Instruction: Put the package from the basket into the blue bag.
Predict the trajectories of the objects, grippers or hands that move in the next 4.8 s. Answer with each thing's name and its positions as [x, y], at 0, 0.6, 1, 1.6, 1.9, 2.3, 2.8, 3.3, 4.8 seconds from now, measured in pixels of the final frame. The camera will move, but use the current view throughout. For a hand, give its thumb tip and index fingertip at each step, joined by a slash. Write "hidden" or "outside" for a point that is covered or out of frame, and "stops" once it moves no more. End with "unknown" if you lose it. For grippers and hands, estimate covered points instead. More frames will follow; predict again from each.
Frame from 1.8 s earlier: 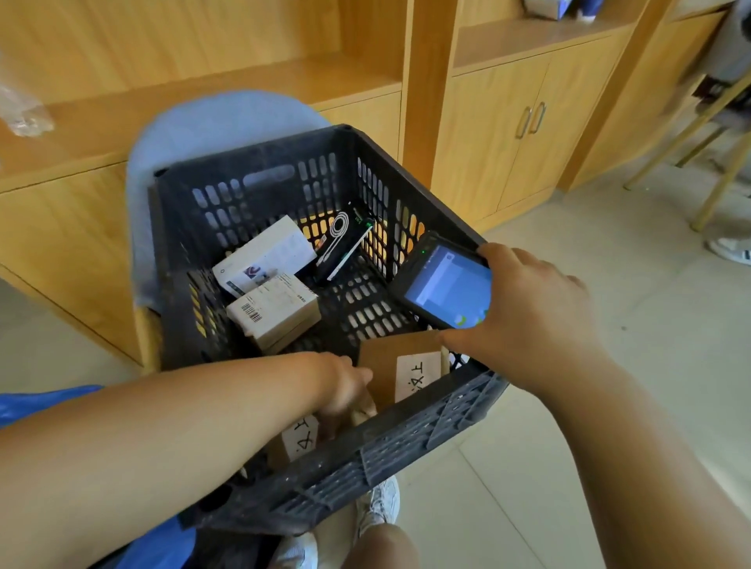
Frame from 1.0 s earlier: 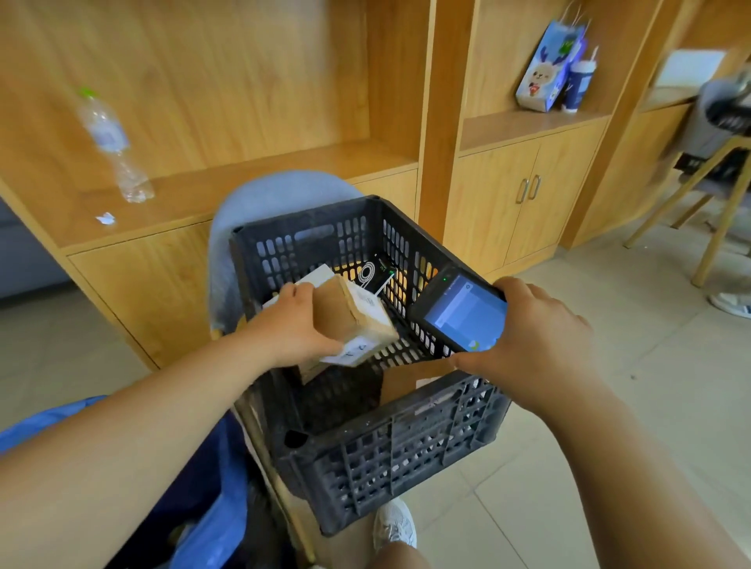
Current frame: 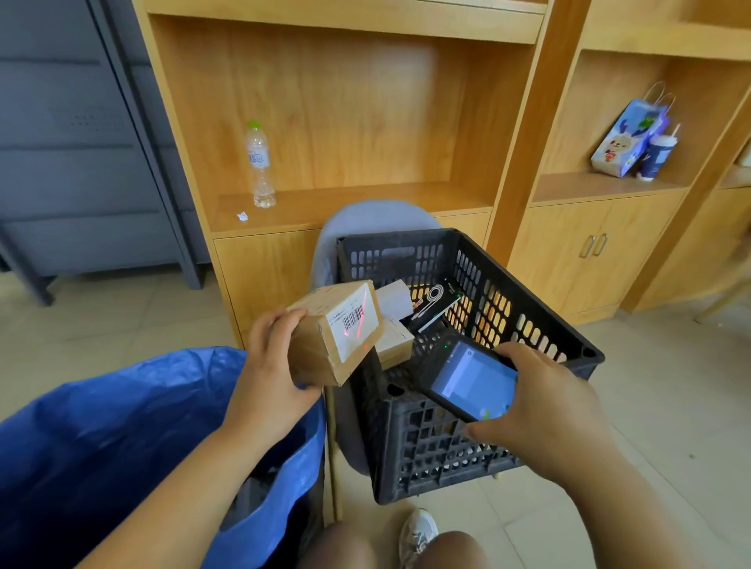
black handheld scanner phone: [472, 380] [363, 389] [232, 447] [214, 457] [243, 414] [378, 354] [537, 333] [537, 321] [537, 321]
small brown cardboard box: [336, 332] [243, 392] [119, 521] outside outside stops
flat brown cardboard box: [473, 383] [473, 383] [473, 383] [473, 383] [473, 383] [473, 383] [473, 383] [478, 397] [450, 386]
left hand: [321, 386]/[303, 311] [239, 423]/[188, 365] [117, 509]/[56, 518] outside [121, 519]/[96, 526] [249, 408]/[233, 402] [446, 345]/[431, 340] [475, 398]/[481, 369] [446, 398]/[430, 359]
right hand: [460, 428]/[489, 351] [354, 453]/[379, 363] [220, 500]/[248, 406] [203, 504]/[230, 419] [229, 464]/[258, 380] [367, 407]/[395, 326] [523, 365]/[555, 319] [531, 343]/[550, 313] [529, 335]/[550, 308]

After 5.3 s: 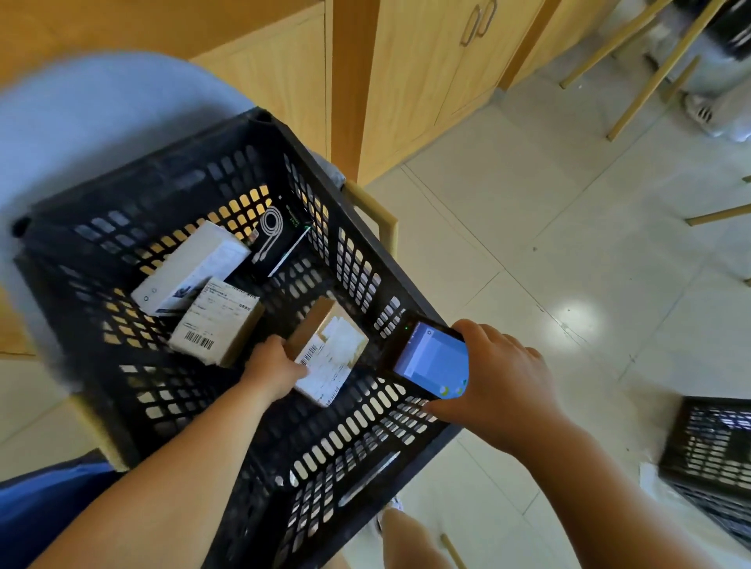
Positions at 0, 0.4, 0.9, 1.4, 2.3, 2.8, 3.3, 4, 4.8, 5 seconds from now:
black handheld scanner phone: [429, 358] [438, 346] [361, 443] [323, 515] outside outside outside outside [338, 255] [323, 234]
flat brown cardboard box: [326, 350] [270, 305] [167, 331] [119, 376] outside outside outside outside stops
left hand: [306, 370]/[288, 349] [255, 378]/[230, 349] [141, 495]/[87, 454] outside outside outside outside outside [236, 331]/[212, 319] [241, 337]/[197, 304]
right hand: [421, 399]/[444, 329] [437, 407]/[456, 311] [388, 532]/[367, 375] outside/[327, 434] outside outside outside outside [337, 295]/[356, 231] [324, 269]/[338, 206]

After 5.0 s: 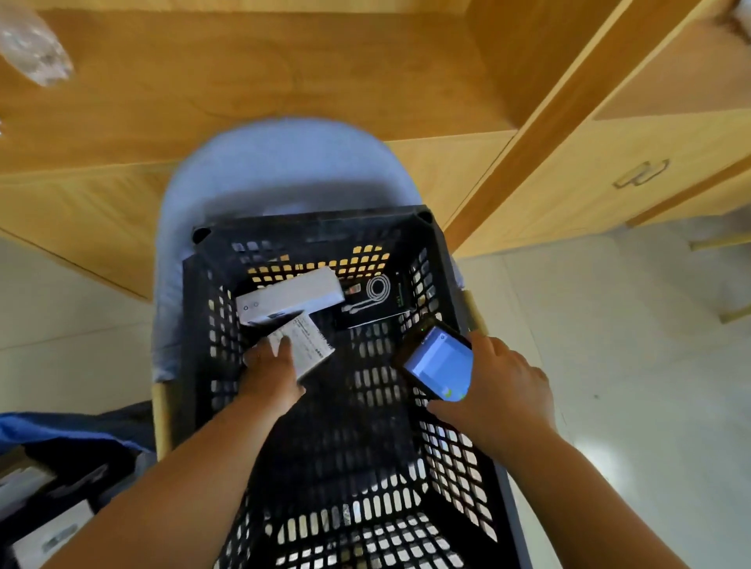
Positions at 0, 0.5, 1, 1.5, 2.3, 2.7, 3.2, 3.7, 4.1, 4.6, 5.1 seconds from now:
black handheld scanner phone: [439, 361] [426, 366] [443, 386] [417, 411] outside outside outside outside outside outside [302, 529]
cardboard box with large white label: [296, 346] [325, 375] [337, 405] [250, 367] outside outside outside outside outside outside outside
left hand: [305, 384]/[283, 333] [323, 402]/[292, 363] [340, 409]/[311, 401] [217, 381]/[193, 394] outside outside outside outside outside outside [124, 530]/[115, 540]
right hand: [426, 397]/[464, 341] [411, 400]/[445, 337] [427, 422]/[462, 356] [396, 466]/[442, 370] outside outside outside outside outside outside outside/[323, 463]

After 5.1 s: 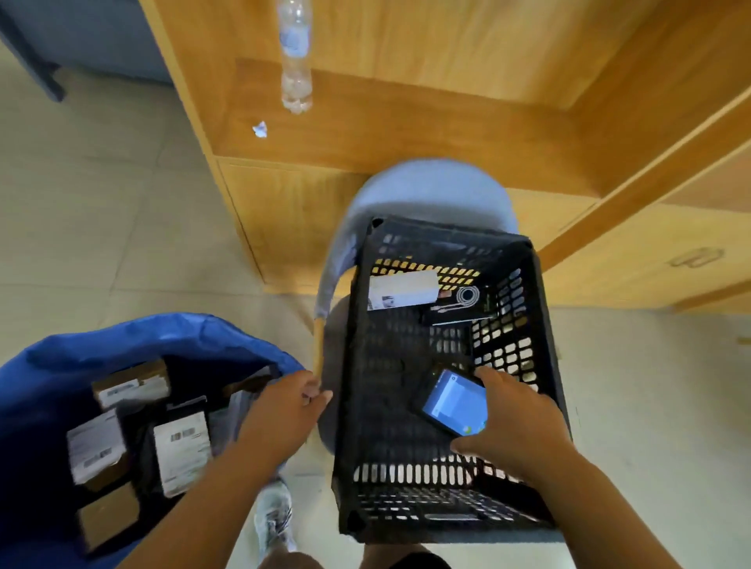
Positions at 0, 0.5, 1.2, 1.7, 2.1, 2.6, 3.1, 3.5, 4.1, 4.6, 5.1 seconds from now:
black handheld scanner phone: [455, 401] [545, 337] [538, 327] [523, 353] [523, 360] [522, 367] [531, 373] [520, 372] [430, 390] [308, 425] [217, 443]
long white box: [402, 290] [402, 290] [411, 302] [414, 380] [419, 379] [410, 383] [424, 352] [368, 312] [263, 325] [180, 449] [135, 477]
left hand: [327, 387]/[320, 391] [421, 320]/[411, 301] [403, 310]/[406, 290] [415, 390]/[429, 381] [431, 383]/[389, 363] [432, 380]/[395, 370] [429, 352]/[422, 344] [375, 331]/[361, 319] [271, 349]/[254, 340] [144, 448]/[137, 456] [116, 470]/[99, 487]
right hand: [443, 439]/[468, 369] [533, 360]/[564, 327] [527, 349]/[554, 314] [513, 378]/[540, 339] [512, 384]/[539, 346] [512, 392]/[539, 352] [520, 400]/[550, 359] [511, 411]/[533, 348] [426, 442]/[439, 346] [304, 479]/[319, 376] [213, 479]/[231, 414]

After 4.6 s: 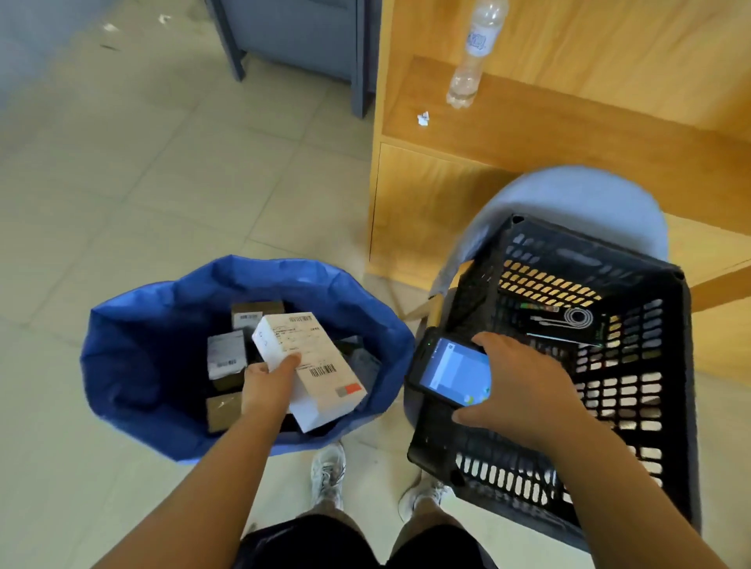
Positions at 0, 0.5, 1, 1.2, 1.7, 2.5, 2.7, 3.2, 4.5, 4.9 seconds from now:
black handheld scanner phone: [453, 371] [356, 368] [353, 345] [357, 346] [372, 352] [654, 405] [706, 391] [684, 367] [655, 377] [654, 376]
long white box: [309, 370] [258, 386] [285, 342] [288, 339] [307, 325] stops
black cable box: [562, 324] [562, 324] [562, 324] [562, 324] [562, 324] [562, 324] [562, 324] [572, 321] [522, 360] [532, 373]
left hand: [295, 356]/[284, 362] [253, 373]/[236, 382] [274, 331]/[255, 341] [279, 329]/[267, 340] [290, 349]/[279, 353] [518, 340]/[505, 332] [570, 355]/[554, 347] [588, 346]/[581, 308] [513, 364]/[509, 326] [515, 378]/[504, 356]
right hand: [446, 412]/[467, 333] [351, 395]/[370, 349] [343, 368]/[364, 328] [346, 366]/[367, 328] [360, 379]/[386, 335] [641, 433]/[673, 383] [692, 414]/[733, 385] [674, 389]/[704, 356] [641, 403]/[681, 370] [640, 402]/[682, 366]

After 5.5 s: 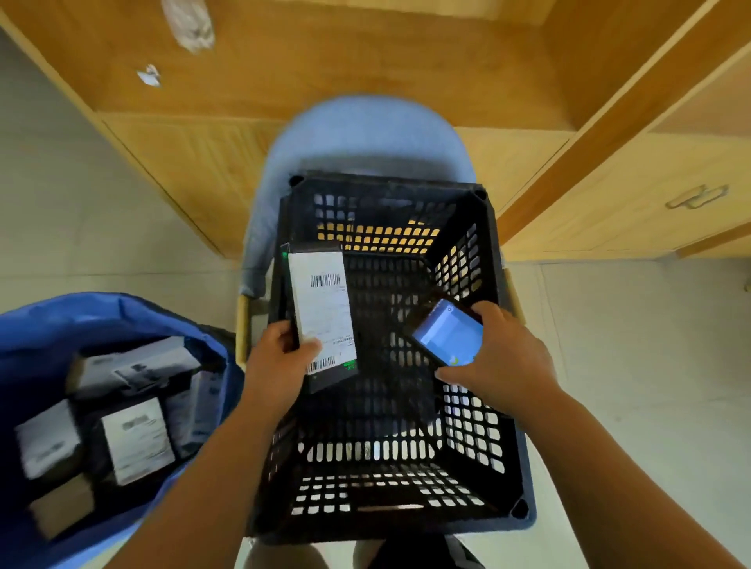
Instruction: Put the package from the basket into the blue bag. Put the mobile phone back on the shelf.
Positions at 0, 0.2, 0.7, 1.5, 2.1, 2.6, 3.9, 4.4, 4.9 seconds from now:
black handheld scanner phone: [446, 331] [413, 339] [302, 394] [100, 476] [137, 407] [136, 411] outside outside outside
black cable box: [320, 314] [282, 318] [189, 337] [66, 489] [122, 400] [115, 374] [115, 374] hidden hidden
left hand: [314, 340]/[303, 325] [281, 353]/[264, 338] [159, 396]/[141, 372] [21, 514]/[25, 521] [94, 404]/[92, 417] [95, 435]/[84, 445] [464, 501]/[439, 450] outside/[732, 293] outside
right hand: [433, 372]/[470, 311] [401, 393]/[434, 307] [285, 468]/[330, 337] [96, 530]/[125, 442] [129, 440]/[151, 379] [128, 447]/[153, 385] outside outside outside

